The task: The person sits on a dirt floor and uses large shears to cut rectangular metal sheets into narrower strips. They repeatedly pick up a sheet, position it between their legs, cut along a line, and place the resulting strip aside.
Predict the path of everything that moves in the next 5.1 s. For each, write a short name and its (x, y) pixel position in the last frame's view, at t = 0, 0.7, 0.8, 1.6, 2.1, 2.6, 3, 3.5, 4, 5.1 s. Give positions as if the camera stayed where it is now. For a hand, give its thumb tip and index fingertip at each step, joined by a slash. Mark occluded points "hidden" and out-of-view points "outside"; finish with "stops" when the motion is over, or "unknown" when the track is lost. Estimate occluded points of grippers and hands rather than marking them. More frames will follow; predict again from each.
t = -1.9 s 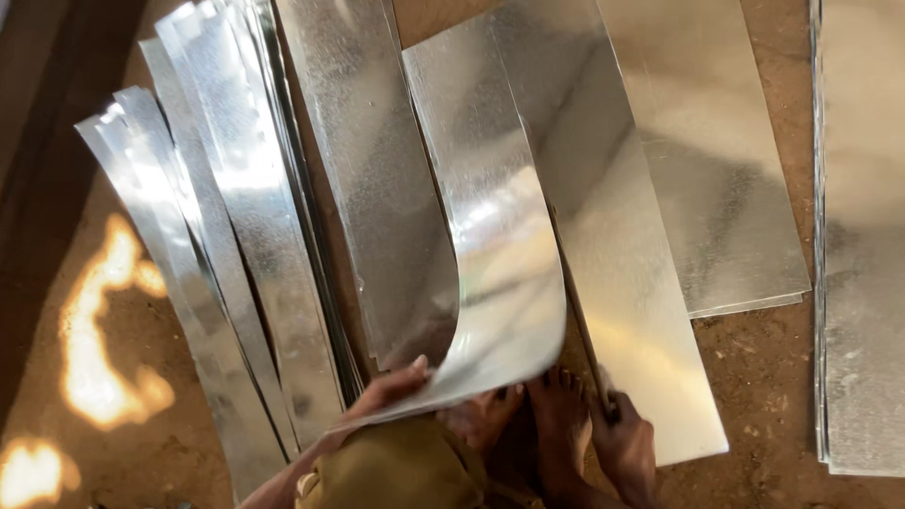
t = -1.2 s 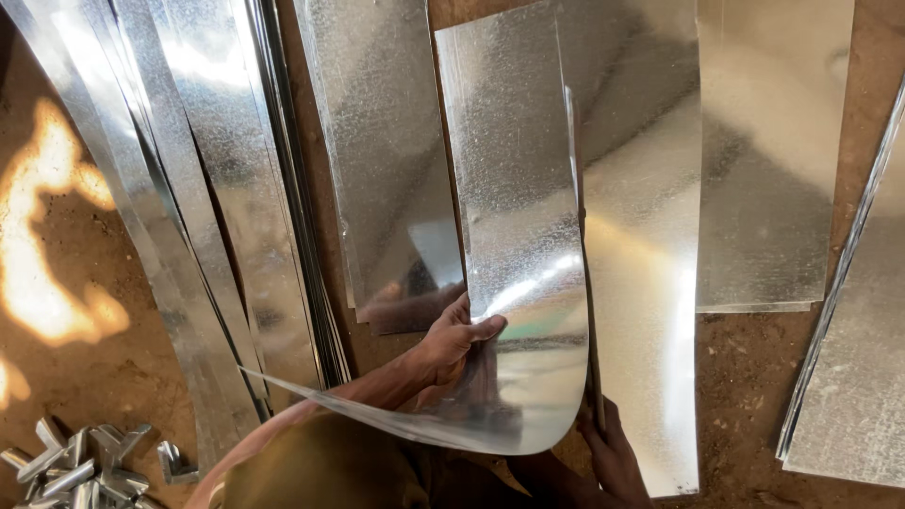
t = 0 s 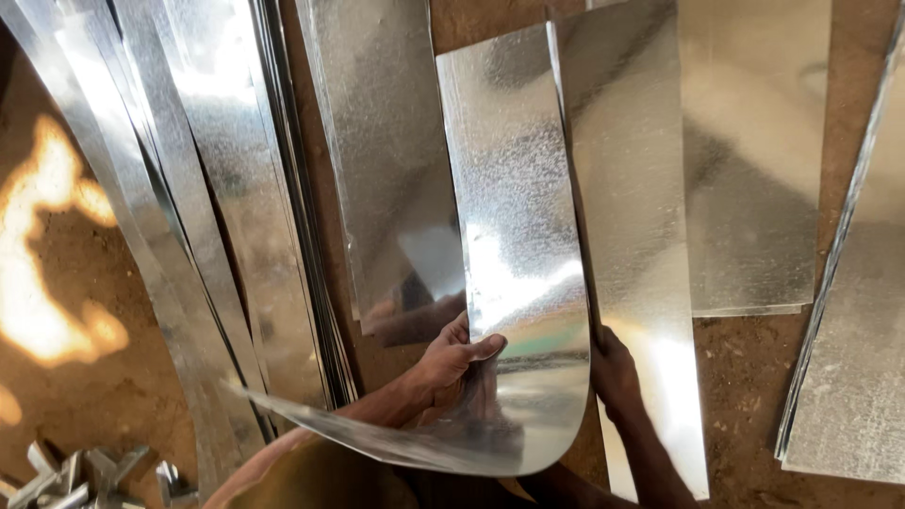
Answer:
large rusty metal shears: (584, 247) (556, 253) stops
shiny metal strip: (523, 269) (411, 173) (386, 140) (384, 146) hidden hidden hidden hidden hidden hidden
shiny metal strip: (636, 240) (636, 240) (636, 240) (473, 172) (400, 142) (381, 132) stops
galvanized metal sheet: (754, 156) (754, 156) (754, 156) (754, 156) (754, 156) (754, 156) (754, 156) (754, 156) (738, 215) (774, 214)
left hand: (501, 338)/(505, 314) (375, 98)/(358, 84) (356, 81)/(341, 72) (536, 408)/(560, 349) (404, 243)/(388, 237) (396, 257)/(363, 221) (432, 325)/(444, 267) (424, 310)/(430, 252) (436, 310)/(436, 270) (562, 288)/(569, 273)
right hand: (585, 340)/(579, 334) (556, 407)/(583, 395) (578, 402)/(611, 383) unknown

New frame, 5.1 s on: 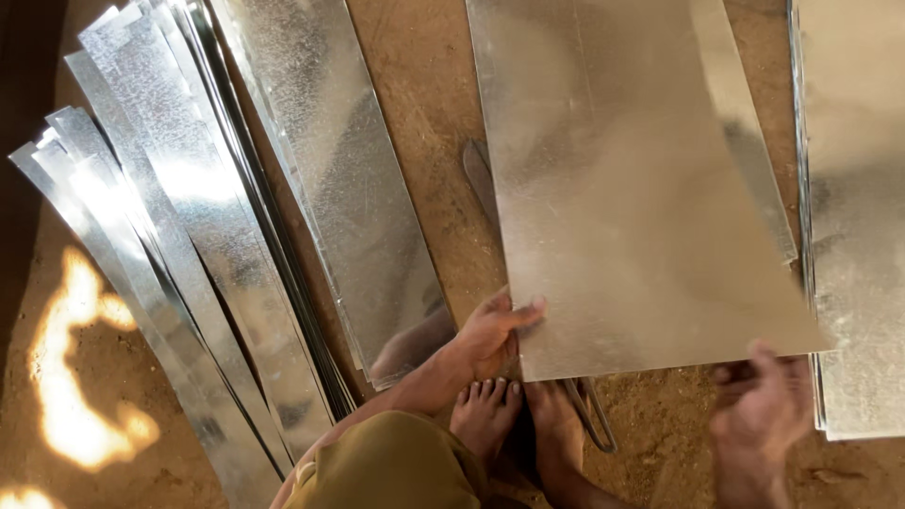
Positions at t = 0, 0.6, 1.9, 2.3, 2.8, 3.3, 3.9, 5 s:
large rusty metal shears: (484, 187) (575, 371) (577, 338) (578, 337) (575, 344) (584, 353) (591, 368) (556, 270)
galvanized metal sheet: (629, 184) (506, 179) (529, 200) (530, 200) (521, 185) (531, 214) (543, 230) (577, 196)
left hand: (541, 297)/(549, 282) (471, 335)/(471, 319) (511, 408)/(511, 393) (508, 409)/(508, 393) (507, 411)/(508, 398) (485, 322)/(475, 306) (483, 335)/(483, 320) (495, 356)/(497, 352)
right hand: (763, 353)/(774, 339) (577, 404)/(599, 385) (527, 372)/(544, 374) (527, 371)/(551, 369) (532, 390)/(531, 371) (542, 400)/(531, 368) (546, 433)/(547, 406) (611, 454)/(611, 425)

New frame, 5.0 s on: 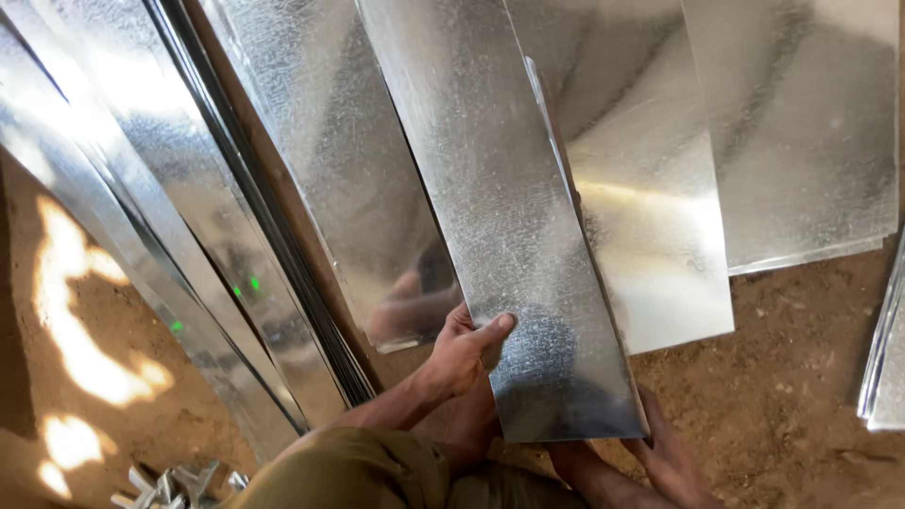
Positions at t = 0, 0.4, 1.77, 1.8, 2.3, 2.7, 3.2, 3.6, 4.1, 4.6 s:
large rusty metal shears: (583, 226) (583, 203) (574, 156) (573, 146) (588, 205) (619, 270) (616, 255) (619, 235) (600, 166) (618, 269)
shiny metal strip: (502, 212) (497, 209) (511, 195) (504, 187) (471, 174) (524, 229) (523, 247) (525, 244) (533, 257) (508, 211)
left hand: (507, 322)/(510, 317) (501, 308)/(507, 297) (495, 298)/(507, 291) (490, 296)/(503, 287) (387, 307)/(408, 283) (474, 281)/(495, 280) (513, 317)/(513, 283) (513, 313)/(513, 279) (517, 320)/(520, 290) (478, 255)/(465, 223)
right hand: (625, 416)/(627, 382) (626, 391)/(633, 375) (588, 257)/(602, 238) (586, 256)/(601, 238) (599, 311)/(613, 315) (635, 404)/(645, 416) (630, 374)/(633, 365) (631, 354)/(629, 365) (613, 326)/(616, 323) (609, 318)/(622, 320)

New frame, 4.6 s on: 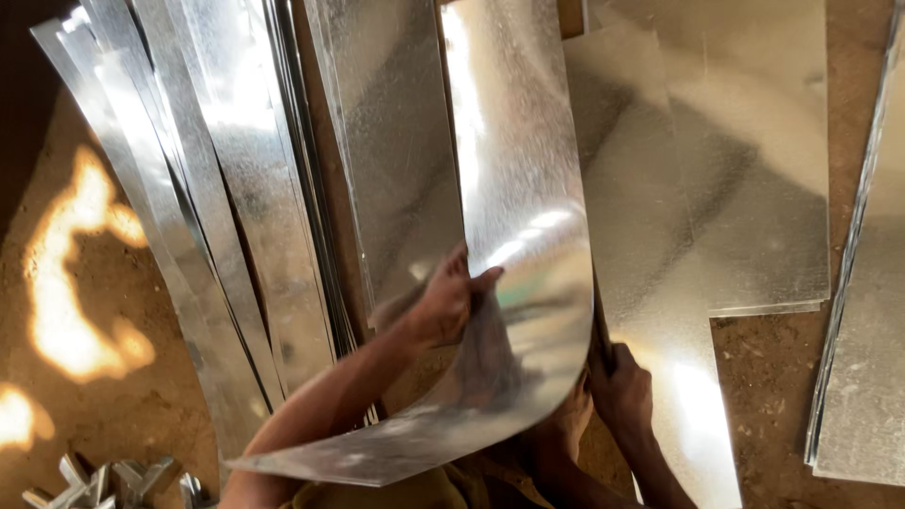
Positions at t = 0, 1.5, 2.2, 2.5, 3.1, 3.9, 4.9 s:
large rusty metal shears: (601, 318) (565, 259) (565, 259) (565, 259) (565, 259) (590, 367) (598, 321)
galvanized metal sheet: (643, 262) (524, 181) (431, 160) stops
shiny metal strip: (526, 240) (373, 151) hidden hidden hidden hidden hidden
galvanized metal sheet: (749, 156) (749, 156) (749, 156) (752, 206) (653, 193) (607, 192) (579, 180)
left hand: (495, 273)/(481, 249) (496, 290)/(463, 280) (407, 283)/(368, 239) (539, 312)/(544, 292) (506, 262)/(532, 281) (502, 300)/(502, 289) (496, 222)/(491, 209)
right hand: (594, 356)/(603, 361) (604, 245)/(622, 199) (738, 372)/(754, 371) (810, 359)/(800, 366) (666, 372)/(662, 368) (575, 413)/(597, 411) (537, 362)/(556, 361)

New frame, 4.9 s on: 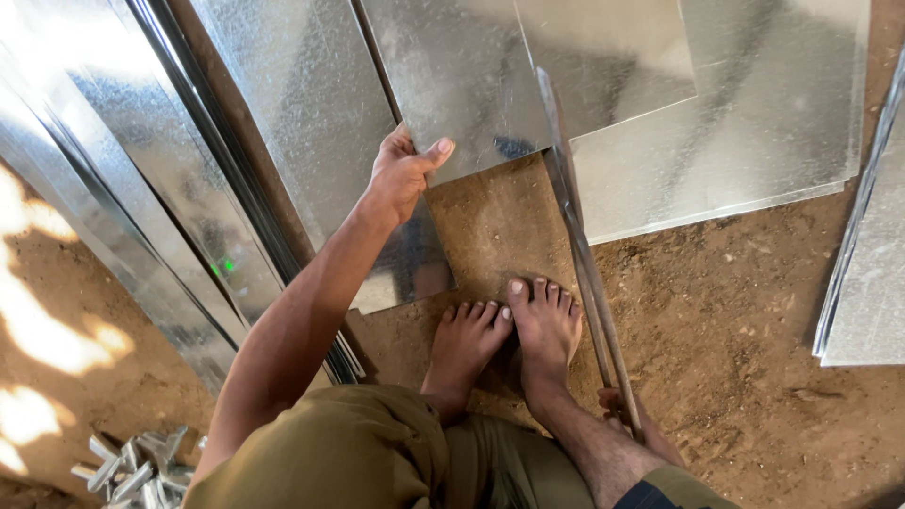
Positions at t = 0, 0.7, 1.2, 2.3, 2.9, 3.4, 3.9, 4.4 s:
large rusty metal shears: (578, 243) (574, 245) (575, 248) (574, 267) (570, 242) (558, 180) (556, 147) (538, 99)
galvanized metal sheet: (534, 71) (527, 60) (525, 54) (544, 111) (557, 126) (610, 124) stops
left hand: (451, 143)/(444, 127) (443, 131)/(433, 112) (451, 147)/(432, 131) (452, 194)/(445, 178) (475, 252)/(468, 227) (485, 266)/(485, 246) (479, 280)/(481, 251) (475, 279)/(485, 251)
right hand: (518, 295)/(545, 286) (516, 299)/(527, 283) (517, 301)/(527, 284) (581, 390)/(587, 359) (594, 395)/(605, 397) (603, 359)/(602, 349) (582, 311)/(591, 305) (574, 246)/(585, 229)

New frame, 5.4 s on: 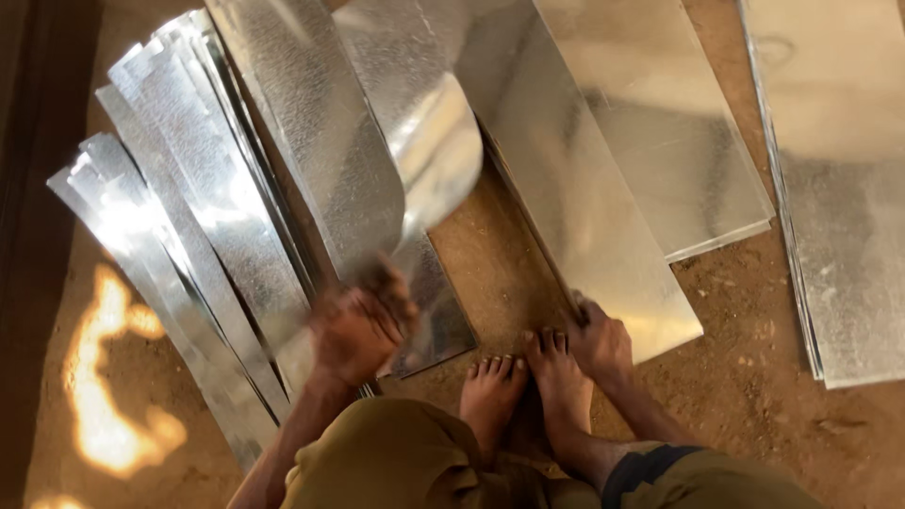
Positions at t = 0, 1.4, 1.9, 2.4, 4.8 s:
large rusty metal shears: (526, 215) (566, 256) (562, 237) (546, 218) (501, 227)
shiny metal strip: (431, 156) (503, 266) (509, 273) (494, 262) hidden
left hand: (410, 336)/(447, 339) (498, 322)/(494, 299) (501, 331)/(498, 307) (486, 316)/(479, 292) unknown
right hand: (568, 314)/(580, 303) (614, 374)/(616, 379) (601, 351)/(607, 359) (589, 322)/(594, 334) (580, 227)/(609, 170)

